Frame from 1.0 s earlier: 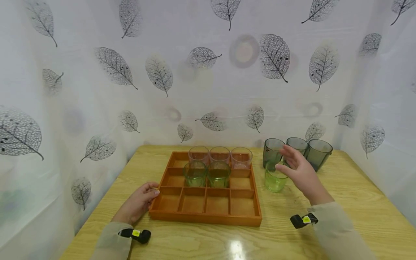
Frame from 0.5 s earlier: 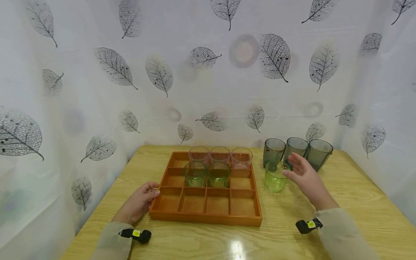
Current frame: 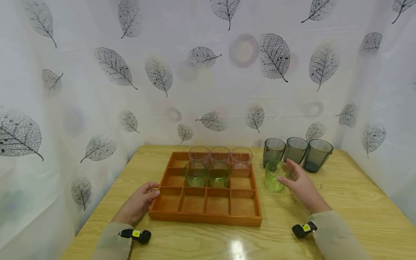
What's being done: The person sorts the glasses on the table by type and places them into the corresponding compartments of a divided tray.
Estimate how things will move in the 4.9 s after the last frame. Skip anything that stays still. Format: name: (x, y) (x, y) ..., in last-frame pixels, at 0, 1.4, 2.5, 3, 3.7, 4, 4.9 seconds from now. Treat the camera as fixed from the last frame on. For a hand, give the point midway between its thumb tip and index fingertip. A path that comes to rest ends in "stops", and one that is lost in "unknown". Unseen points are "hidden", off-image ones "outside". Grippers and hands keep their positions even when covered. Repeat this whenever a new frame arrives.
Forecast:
green glass cup: (276, 177) (277, 177) (272, 173) (264, 167) (250, 167) (247, 171) (244, 176)
right hand: (284, 167) (279, 170) (274, 167) (267, 161) (252, 161) (249, 165) (246, 172)

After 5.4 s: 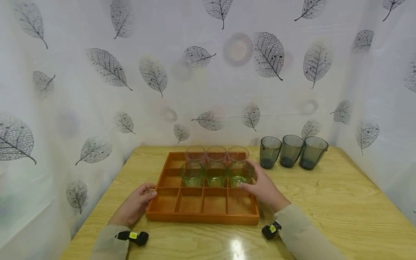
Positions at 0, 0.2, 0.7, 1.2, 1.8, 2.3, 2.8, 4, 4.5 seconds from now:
right hand: (242, 172) (243, 171) (249, 165) (265, 156) (288, 147) (311, 138) (326, 135) (311, 151) (315, 150)

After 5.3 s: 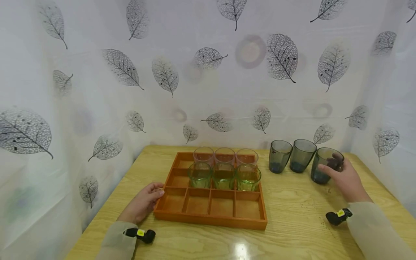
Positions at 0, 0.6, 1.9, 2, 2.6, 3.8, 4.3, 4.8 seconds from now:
dark gray glass tumbler: (326, 165) (318, 168) (256, 167) (250, 169) (221, 175) (198, 191) (197, 194) (195, 195)
right hand: (327, 159) (320, 161) (258, 161) (250, 164) (219, 170) (195, 187) (194, 191) (193, 191)

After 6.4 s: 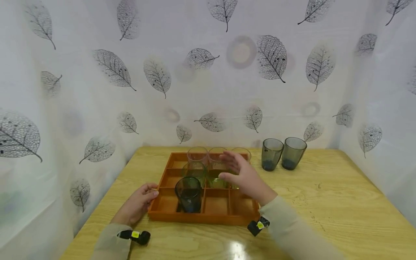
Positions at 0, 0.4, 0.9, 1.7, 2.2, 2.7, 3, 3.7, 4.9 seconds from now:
right hand: (221, 162) (244, 150) (276, 140) (305, 137) (301, 143) (295, 147) (295, 147) (296, 148) (296, 153)

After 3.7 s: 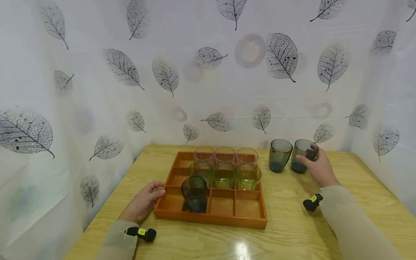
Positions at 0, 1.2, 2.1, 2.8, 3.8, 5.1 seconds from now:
dark gray glass tumbler: (304, 156) (303, 161) (288, 161) (271, 165) (243, 175) (225, 192)
right hand: (305, 150) (305, 154) (290, 155) (271, 159) (243, 170) (224, 186)

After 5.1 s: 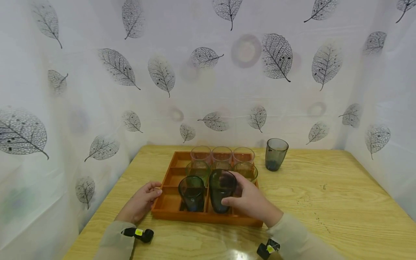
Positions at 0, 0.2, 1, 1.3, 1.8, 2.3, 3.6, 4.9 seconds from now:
right hand: (221, 185) (221, 187) (218, 191) (218, 191) (218, 191) (222, 186) (251, 160) (278, 144)

